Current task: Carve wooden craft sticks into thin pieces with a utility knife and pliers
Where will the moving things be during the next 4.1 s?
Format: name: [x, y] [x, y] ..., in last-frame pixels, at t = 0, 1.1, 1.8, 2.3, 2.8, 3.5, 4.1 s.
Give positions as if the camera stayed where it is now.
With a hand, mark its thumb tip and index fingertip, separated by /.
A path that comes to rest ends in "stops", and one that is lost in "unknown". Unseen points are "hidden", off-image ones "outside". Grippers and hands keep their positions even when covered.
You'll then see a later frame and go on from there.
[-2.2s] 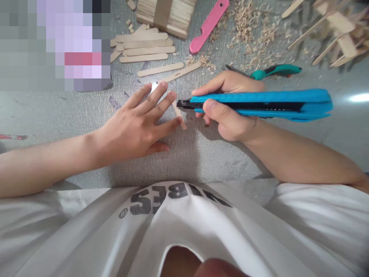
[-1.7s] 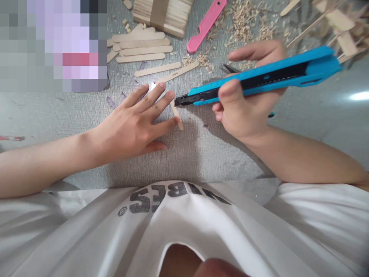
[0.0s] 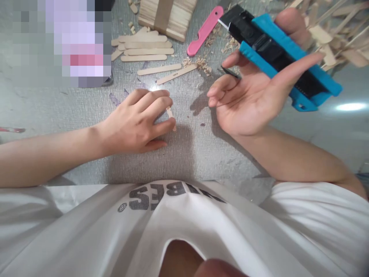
blue utility knife: [280, 58] [242, 115] [230, 121] [223, 124] [218, 124] [216, 131] [217, 131]
wooden craft stick: [171, 115] [168, 108] [162, 110] [163, 114] stops
left hand: [165, 140]/[169, 124] [165, 139]/[167, 123] [160, 118]/[169, 98] [160, 124]/[171, 99] [160, 123]/[173, 100] stops
right hand: [307, 61]/[252, 24] [204, 115]/[200, 99] [200, 122]/[185, 111] [196, 130]/[184, 112] [192, 130]/[182, 114] stops

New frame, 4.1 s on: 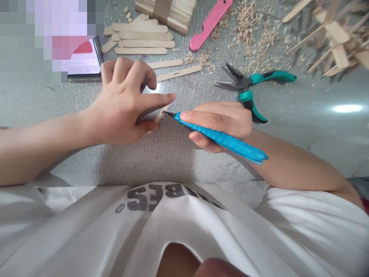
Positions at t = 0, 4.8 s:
left hand: [156, 121]/[172, 99] [157, 108]/[155, 119]

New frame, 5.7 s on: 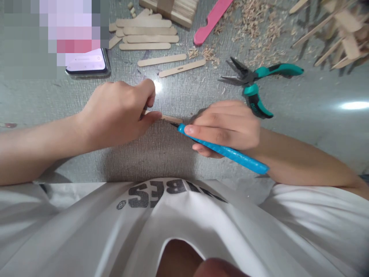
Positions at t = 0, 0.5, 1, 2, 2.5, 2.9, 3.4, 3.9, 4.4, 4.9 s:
blue utility knife: [218, 148] [212, 149] [211, 148] [215, 143] [215, 143] [217, 141] [213, 145] [219, 137] [210, 143] [195, 152]
left hand: [151, 110]/[146, 103] [151, 110]/[141, 111] [150, 110]/[140, 111] [149, 113]/[138, 109] [149, 112]/[138, 108] [150, 112]/[139, 109] [154, 112]/[140, 109] [157, 112]/[141, 111] stops
right hand: [191, 147]/[183, 137] [189, 146]/[179, 137] [187, 146]/[178, 137] [188, 143]/[179, 134] [188, 143]/[179, 133] [190, 142]/[179, 130] [187, 141]/[177, 133] [189, 136]/[180, 126] [185, 140]/[175, 130] [180, 142]/[175, 142]

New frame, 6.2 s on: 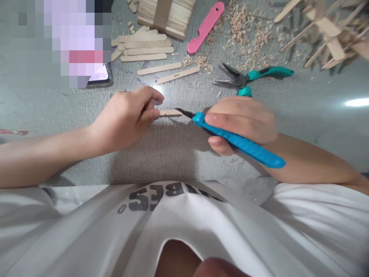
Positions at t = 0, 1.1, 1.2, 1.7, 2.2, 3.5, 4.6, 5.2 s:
blue utility knife: [231, 138] [208, 142] [210, 139] [218, 139] [231, 126] [222, 136] [231, 129] [226, 126]
wooden craft stick: [165, 113] [164, 112] [165, 108] [166, 111] [172, 107] [169, 116] stops
left hand: [154, 109]/[157, 109] [154, 114]/[147, 121] [155, 118]/[144, 127] [165, 122]/[165, 103] [158, 120]/[153, 115] [165, 132]/[177, 102] [166, 131]/[176, 103] [163, 129]/[176, 104]
right hand: [189, 148]/[179, 127] [185, 139]/[175, 128] [187, 138]/[177, 124] [190, 137]/[183, 125] [201, 119]/[190, 110] [191, 135]/[183, 124] [190, 124]/[179, 122] [196, 125]/[183, 119]

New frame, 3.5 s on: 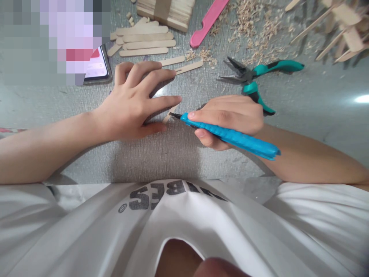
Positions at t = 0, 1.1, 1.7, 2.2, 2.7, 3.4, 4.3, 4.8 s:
blue utility knife: [226, 135] [237, 128] [230, 125] [239, 98] [240, 104] [240, 111] [237, 114] [232, 130]
right hand: [193, 133]/[185, 122] [192, 122]/[181, 120] [198, 123]/[185, 117] [198, 101]/[189, 101] [202, 104]/[192, 101] [201, 111]/[189, 103] [200, 115]/[188, 106] [196, 128]/[182, 121]

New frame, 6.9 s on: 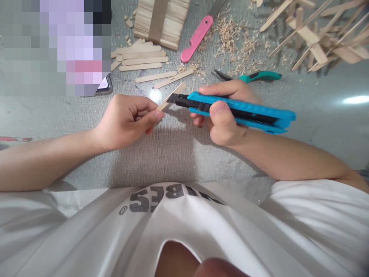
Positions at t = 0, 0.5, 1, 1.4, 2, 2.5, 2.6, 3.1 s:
blue utility knife: [232, 110] [221, 126] [230, 114] [229, 96] [230, 98] [231, 101] [234, 102] [231, 108]
left hand: [164, 113]/[153, 126] [163, 113]/[151, 130] [162, 119]/[149, 133] [162, 116]/[150, 131] [164, 113]/[151, 128] stops
right hand: [211, 105]/[199, 91] [198, 123]/[188, 107] [205, 107]/[195, 99] [208, 89]/[196, 94] unknown

